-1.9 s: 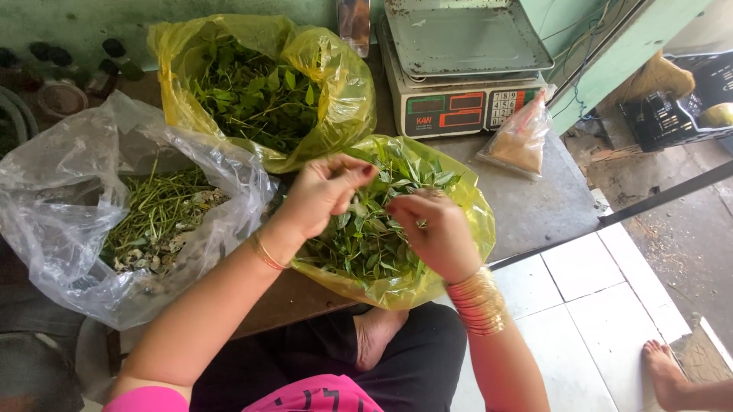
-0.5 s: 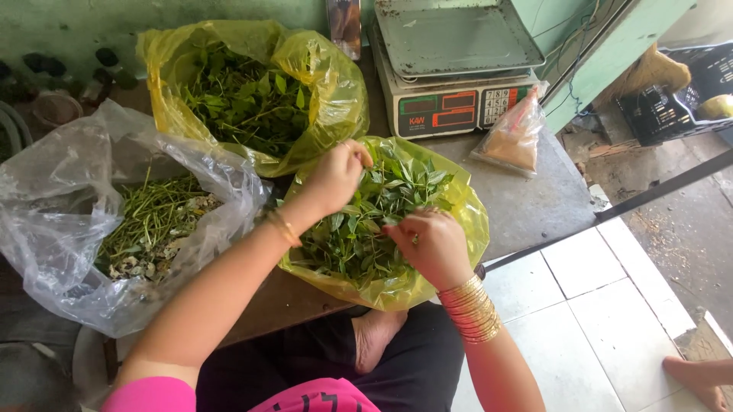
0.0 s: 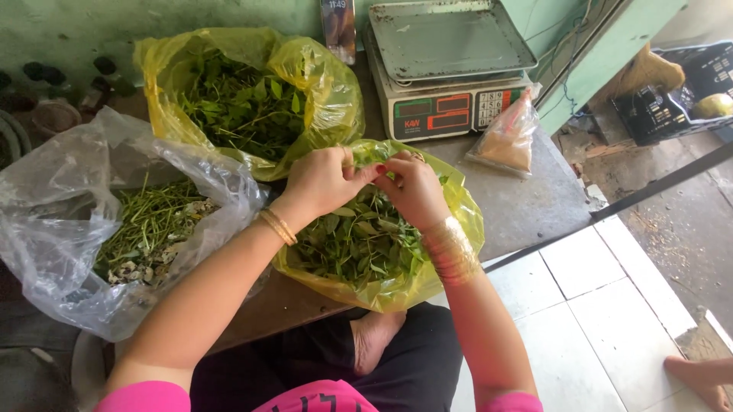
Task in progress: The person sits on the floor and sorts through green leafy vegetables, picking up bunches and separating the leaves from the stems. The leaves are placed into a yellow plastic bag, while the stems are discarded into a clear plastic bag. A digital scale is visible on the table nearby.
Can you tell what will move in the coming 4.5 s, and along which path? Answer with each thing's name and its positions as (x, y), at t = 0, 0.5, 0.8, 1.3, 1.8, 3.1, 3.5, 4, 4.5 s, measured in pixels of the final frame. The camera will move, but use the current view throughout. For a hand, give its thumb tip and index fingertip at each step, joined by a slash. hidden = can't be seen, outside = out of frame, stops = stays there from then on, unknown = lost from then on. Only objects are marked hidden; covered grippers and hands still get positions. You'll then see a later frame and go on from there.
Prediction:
small bunch of green stems: (373, 169) (368, 155) (353, 149) (335, 160) (342, 174) (272, 224) (300, 214) (336, 201) (373, 187)
left hand: (382, 165)/(346, 185) (366, 153)/(366, 161) (351, 150)/(348, 157) (325, 158)/(336, 171) (344, 181)/(347, 181) (276, 210)/(277, 211) (340, 202)/(345, 189) (326, 202)/(340, 176) (371, 190)/(372, 193)
right hand: (373, 178)/(380, 177) (380, 164)/(368, 162) (397, 160)/(382, 158) (392, 178)/(383, 173) (371, 202)/(369, 203) (402, 221)/(400, 217) (381, 209)/(376, 207) (392, 209)/(393, 206) (380, 193)/(381, 191)

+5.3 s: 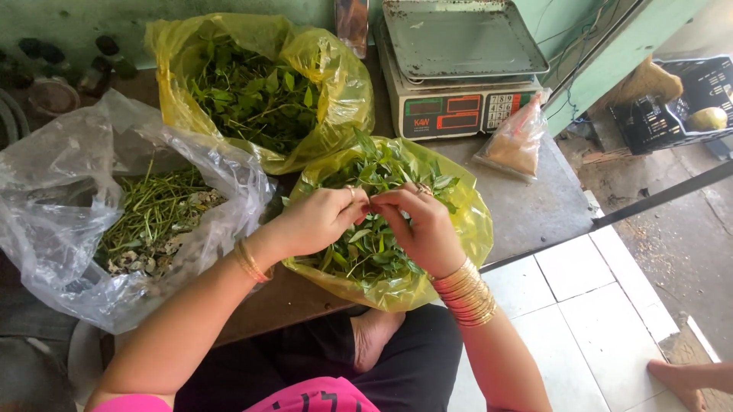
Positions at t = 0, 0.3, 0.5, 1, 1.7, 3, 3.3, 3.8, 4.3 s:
small bunch of green stems: (370, 206) (280, 189) hidden hidden hidden hidden hidden hidden hidden
left hand: (366, 203)/(364, 222) (272, 179)/(283, 200) (209, 188)/(215, 208) (322, 195)/(330, 190) (366, 197)/(371, 195) (332, 222)/(336, 221) (369, 227)/(361, 226) (359, 219)/(358, 221) (347, 203)/(350, 200)
right hand: (379, 206)/(371, 200) (420, 199)/(411, 186) (438, 230)/(430, 194) (400, 199)/(407, 195) (424, 196)/(427, 199) (389, 246)/(391, 242) (400, 239)/(403, 233) (373, 220)/(374, 219) (362, 216)/(357, 220)

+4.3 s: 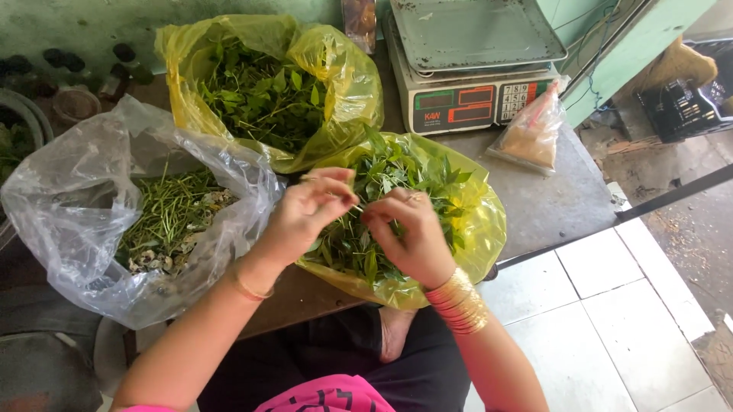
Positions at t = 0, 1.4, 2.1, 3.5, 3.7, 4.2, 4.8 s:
yellow plastic bag of leaves: (401, 217) (400, 206) (405, 204) (386, 214) stops
leafy green sprig: hidden hidden hidden hidden (275, 106) (379, 144) (428, 217)
left hand: (353, 202)/(356, 200) (367, 201)/(371, 196) (400, 213)/(412, 162) (254, 109)/(259, 122) (272, 102)/(277, 119) (357, 171)/(360, 178) (370, 227)/(362, 233)
right hand: (368, 215)/(364, 219) (437, 261)/(425, 230) (427, 245)/(425, 232) (384, 249)/(379, 233) (392, 275)/(385, 261) (396, 228)/(395, 197) (428, 206)/(421, 208)

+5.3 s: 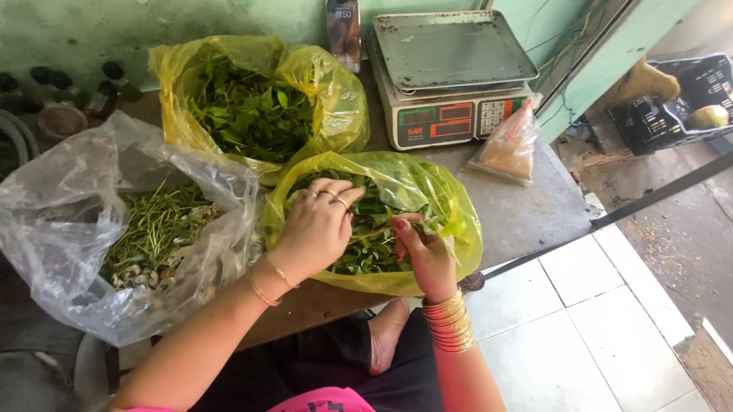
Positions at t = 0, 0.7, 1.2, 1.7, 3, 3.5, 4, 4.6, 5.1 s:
leafy green sprig: (395, 227) (361, 229) (364, 233) (351, 251) hidden hidden hidden hidden hidden
bunch of leafy green sprigs: hidden hidden hidden hidden (245, 108) (246, 55) (298, 64) (396, 202) (401, 211)
left hand: (350, 213)/(360, 200) (355, 233)/(343, 243) (359, 236)/(358, 243) (341, 250)/(347, 261) (240, 133)/(237, 128) (230, 76)/(218, 63) (286, 97)/(242, 101) (371, 212)/(366, 191) (326, 217)/(330, 203)
right hand: (399, 220)/(390, 226) (368, 232)/(365, 230) (379, 221)/(371, 228) (358, 247)/(356, 244) unknown

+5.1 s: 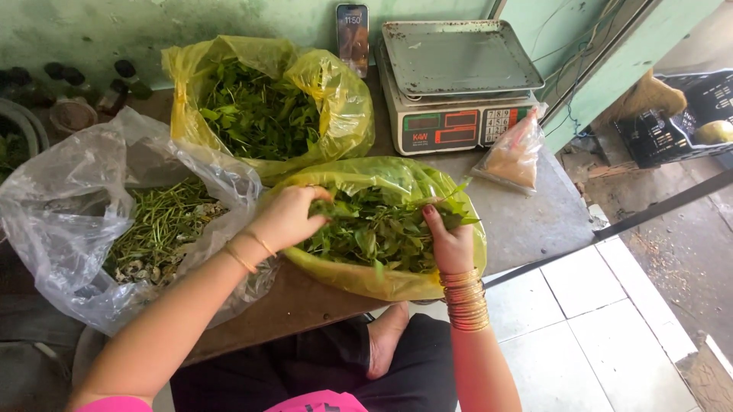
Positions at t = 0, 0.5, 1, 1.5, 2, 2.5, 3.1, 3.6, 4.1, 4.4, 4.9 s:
bunch of leafy green sprigs: (403, 215) (413, 213) (366, 226) (353, 238) (352, 235) (355, 240) (346, 240) (343, 243) (334, 246) (347, 248) (348, 249)
left hand: (328, 218)/(333, 205) (369, 219)/(369, 196) (343, 217)/(348, 212) (340, 221)/(342, 221) (345, 229)/(345, 225) (341, 235)/(346, 231) (342, 234)/(345, 230) (339, 235)/(344, 231) (335, 232)/(340, 231) (342, 234)/(347, 232) (329, 229)/(334, 230)
right hand: (423, 211)/(425, 203) (418, 205)/(422, 196) (388, 227)/(384, 223) (363, 235)/(364, 233) (362, 241)/(356, 233) (380, 237)/(372, 236) (361, 251)/(358, 249) (352, 253)/(349, 251) (340, 268)/(339, 256) (360, 250)/(359, 249) (384, 252)/(373, 246)

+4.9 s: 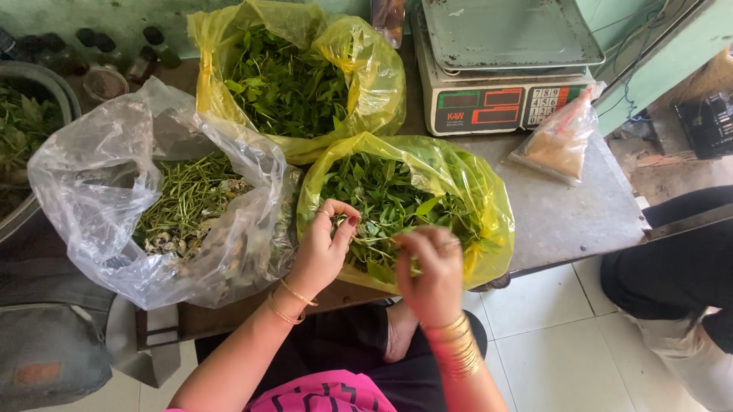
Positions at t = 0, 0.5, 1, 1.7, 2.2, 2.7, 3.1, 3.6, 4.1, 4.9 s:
bunch of leafy green sprigs: (369, 238) (371, 238) (369, 232) (372, 235) (372, 233) (374, 230) (378, 225) (378, 224) (374, 224) (368, 233)
left hand: (350, 216)/(354, 217) (371, 228)/(371, 227) (349, 217)/(355, 220) (351, 215)/(356, 218) (353, 215)/(357, 218) (356, 211)/(361, 217) (378, 230)/(379, 229) (381, 230)/(383, 223) (351, 208)/(354, 212) (352, 221)/(359, 226)
right hand: (406, 243)/(395, 237) (385, 245)/(379, 244) (385, 248)/(385, 243) (403, 241)/(396, 239) (393, 241)/(389, 240) (399, 236)/(397, 234) (389, 213)/(385, 212) (385, 217)/(378, 216) (406, 229)/(401, 223) (393, 238)/(391, 237)

